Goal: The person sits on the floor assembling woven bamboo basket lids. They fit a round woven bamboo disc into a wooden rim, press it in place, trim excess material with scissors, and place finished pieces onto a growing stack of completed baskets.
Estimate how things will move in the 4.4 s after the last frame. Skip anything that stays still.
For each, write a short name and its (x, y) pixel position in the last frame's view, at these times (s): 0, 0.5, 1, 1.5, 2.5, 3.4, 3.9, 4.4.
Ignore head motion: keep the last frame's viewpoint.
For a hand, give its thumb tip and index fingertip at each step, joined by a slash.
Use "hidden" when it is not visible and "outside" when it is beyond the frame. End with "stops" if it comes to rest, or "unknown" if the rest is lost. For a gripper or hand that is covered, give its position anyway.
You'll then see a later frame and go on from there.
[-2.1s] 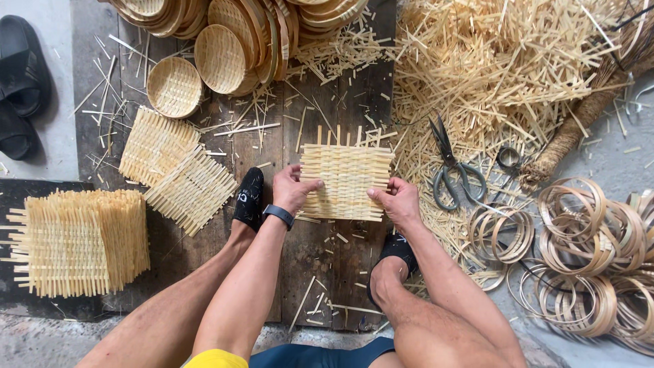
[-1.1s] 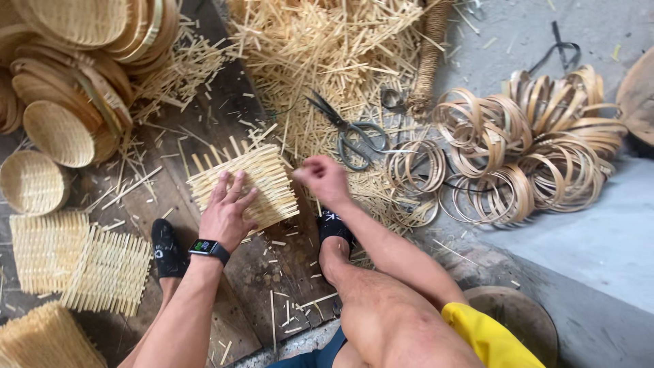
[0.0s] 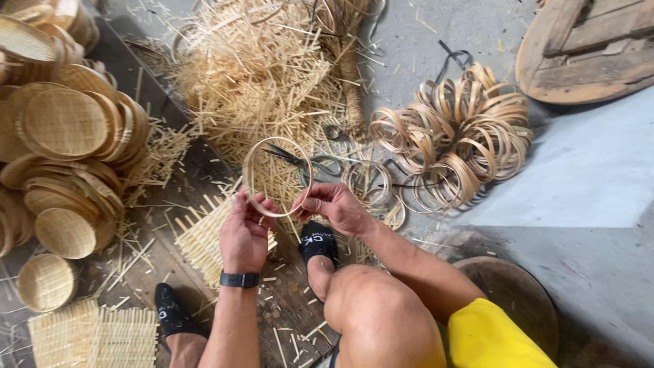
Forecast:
thin bamboo rim ring: (277, 177) (264, 220) (238, 230) (198, 214) (234, 225) (237, 224) (234, 226) (237, 222)
left hand: (235, 203)/(247, 194) (201, 193)/(219, 205) (145, 195)/(178, 218) (151, 200)/(158, 215) (210, 235)/(205, 233) (213, 235)/(208, 234) (217, 205)/(215, 201) (214, 200)/(216, 200)
right hand: (307, 199)/(301, 199) (227, 208)/(219, 199) (179, 216)/(189, 208) (197, 166)/(215, 184) (250, 204)/(250, 200) (247, 205)/(248, 199) (242, 231)/(254, 244) (244, 231)/(256, 241)

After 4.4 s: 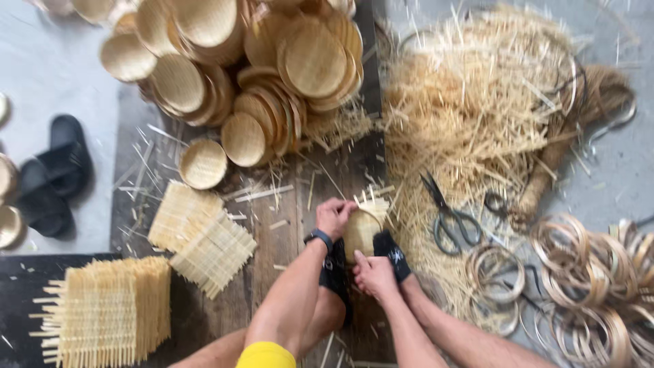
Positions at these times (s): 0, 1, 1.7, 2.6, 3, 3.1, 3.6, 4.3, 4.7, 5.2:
woven bamboo mat: (360, 231) (362, 221) (366, 216) (368, 218) (367, 220) (371, 220) (365, 219) (363, 223) (363, 220) (367, 218)
large metal scissors: (448, 216) (448, 216) (441, 221) (417, 234) (416, 224) (410, 221) (409, 224) (408, 223) (411, 224) (404, 220)
left hand: (355, 202)/(354, 202) (363, 233)/(372, 227) (373, 236)/(370, 208) (382, 235)/(365, 217) (376, 241)/(371, 218) (376, 243)/(374, 220) (370, 238)/(368, 210) (359, 242)/(366, 212) (378, 243)/(371, 215) (370, 246)/(381, 222)
right hand: (359, 245)/(361, 260) (489, 208)/(497, 199) (434, 241)/(445, 235) (419, 240)/(435, 234) (422, 226)/(435, 219) (424, 224)/(434, 220) (414, 233)/(432, 222) (417, 229)/(429, 220) (415, 229)/(430, 223) (418, 226)/(424, 211)

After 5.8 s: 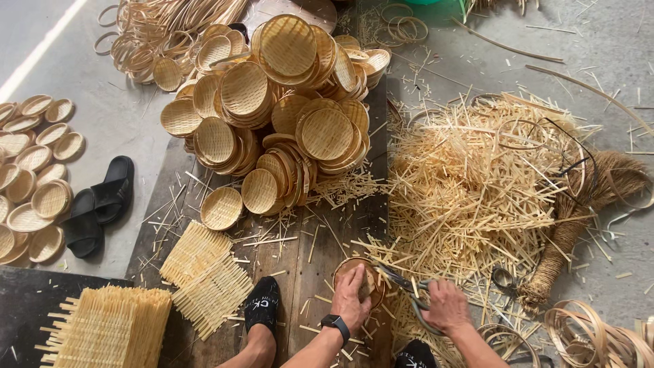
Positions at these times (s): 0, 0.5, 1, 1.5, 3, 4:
woven bamboo mat: (360, 282) (363, 285) (367, 295) (370, 300) (336, 289) hidden
round wooden mold with block handle: (360, 282) (363, 286) (366, 297) (370, 298) (396, 315) (358, 290)
large metal scissors: (412, 290) (407, 287) (452, 290) stops
left hand: (364, 300)/(362, 264) (357, 303)/(379, 280) (363, 268)/(359, 266) (356, 275)/(359, 273) (336, 246)/(336, 259) (252, 281)/(242, 251)
right hand: (419, 297)/(431, 291) (423, 297)/(433, 293) (417, 304)/(430, 291) (391, 306)/(390, 308) (411, 320)/(395, 300) (373, 299)/(370, 297)

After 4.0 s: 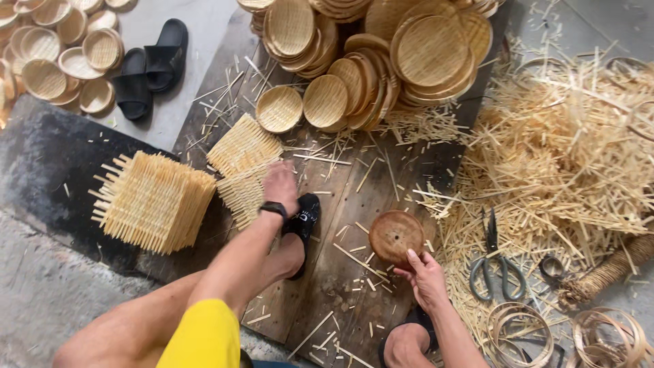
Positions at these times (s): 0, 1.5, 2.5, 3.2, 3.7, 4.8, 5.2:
woven bamboo mat: (250, 194) (390, 236) (376, 248) (407, 258) stops
thin bamboo rim ring: hidden hidden hidden (501, 361) (476, 345) (418, 259) (401, 255)
left hand: (295, 196)/(291, 163) (348, 213)/(342, 204) (356, 239)/(343, 221) (471, 297)/(471, 270) (457, 228)/(470, 275) (413, 214)/(396, 223) (383, 225)/(381, 220)
right hand: (411, 250)/(406, 247) (431, 260)/(425, 248) (434, 272)/(445, 268) (532, 340)/(533, 334) (479, 298)/(479, 286) (454, 238)/(468, 268) (433, 250)/(435, 249)

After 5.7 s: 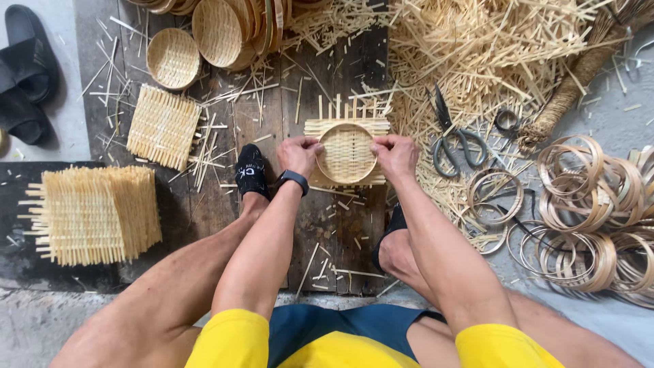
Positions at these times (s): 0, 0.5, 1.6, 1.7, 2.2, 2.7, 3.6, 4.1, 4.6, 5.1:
woven bamboo mat: (346, 151) (346, 151) (346, 151) (346, 151) (346, 151) (354, 159) (361, 129) (363, 135) (362, 137) (361, 142)
round wooden mold with block handle: hidden hidden hidden hidden hidden (346, 149) (356, 140) (359, 147) (360, 148) (357, 153)
large metal scissors: (453, 136) (453, 136) (453, 136) (453, 136) (453, 136) (453, 136) (425, 173) (411, 155) (414, 148) (412, 148)
left hand: (322, 144)/(317, 138) (324, 144)/(319, 139) (358, 125)/(355, 119) (359, 123)/(357, 121) (361, 126)/(357, 119) (340, 176)/(351, 172) (366, 161)/(357, 122) (368, 160)/(347, 133) (364, 165)/(351, 131) (353, 167)/(362, 135)
right hand: (372, 145)/(374, 139) (372, 145)/(375, 138) (347, 178)/(346, 192) (361, 163)/(362, 173) (373, 134)/(379, 136) (464, 159)/(472, 156) (419, 188)/(436, 173) (419, 170)/(431, 161) (424, 156)/(438, 145) (424, 162)/(437, 147)

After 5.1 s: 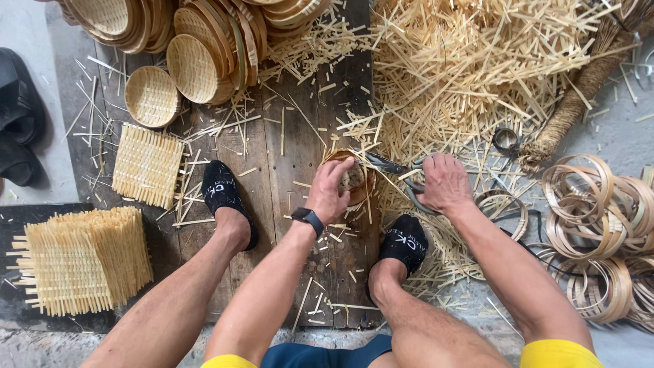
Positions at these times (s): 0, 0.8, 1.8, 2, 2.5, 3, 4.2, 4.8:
woven bamboo mat: (345, 178) (338, 174) (342, 175) (345, 175) (347, 179) (348, 179) (355, 193) (356, 175)
thin bamboo rim ring: hidden hidden hidden hidden hidden hidden (355, 193) (358, 172)
round wooden mold with block handle: (347, 178) (338, 176) (344, 177) (345, 177) (347, 180) (347, 180) (355, 191) (369, 192)
large metal scissors: (405, 173) (405, 172) (404, 170) (397, 168) (398, 169) (414, 163) (445, 150) (445, 150)
left hand: (345, 193)/(351, 160) (356, 192)/(332, 158) (350, 197)/(343, 164) (344, 197)/(347, 163) (343, 202)/(359, 177) (353, 205)/(362, 187) (336, 195)/(341, 196) (363, 174)/(354, 165)
right hand: (420, 183)/(432, 167) (411, 183)/(431, 170) (413, 171)/(426, 169) (405, 176)/(425, 166) (414, 172)/(425, 167) (423, 173)/(437, 171) (374, 197)/(372, 198) (361, 191)/(368, 183)

